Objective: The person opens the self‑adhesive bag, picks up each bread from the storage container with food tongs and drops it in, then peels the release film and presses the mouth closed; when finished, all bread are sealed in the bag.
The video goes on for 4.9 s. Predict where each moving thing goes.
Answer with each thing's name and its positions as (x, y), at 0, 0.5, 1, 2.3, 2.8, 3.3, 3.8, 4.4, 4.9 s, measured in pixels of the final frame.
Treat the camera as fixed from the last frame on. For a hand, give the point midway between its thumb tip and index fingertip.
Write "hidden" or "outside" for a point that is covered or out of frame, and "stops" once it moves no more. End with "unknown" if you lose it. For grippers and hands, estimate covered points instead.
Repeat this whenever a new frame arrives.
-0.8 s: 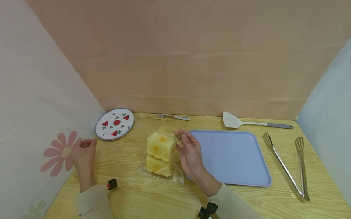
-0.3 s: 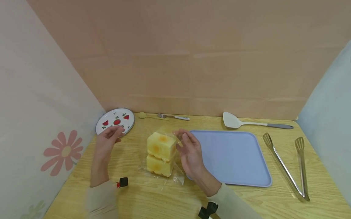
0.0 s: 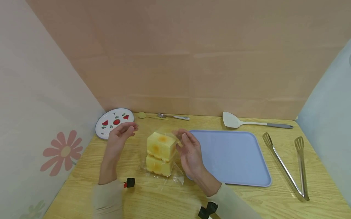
left hand: (135, 127) (139, 127) (139, 127) (135, 135) (135, 138) (135, 137) (135, 135) (139, 133) (138, 134)

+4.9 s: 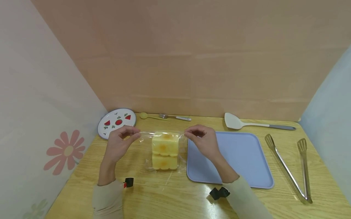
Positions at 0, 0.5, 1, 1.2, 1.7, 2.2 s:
left hand: (140, 134) (140, 134) (142, 131) (143, 130) (149, 128) (149, 130)

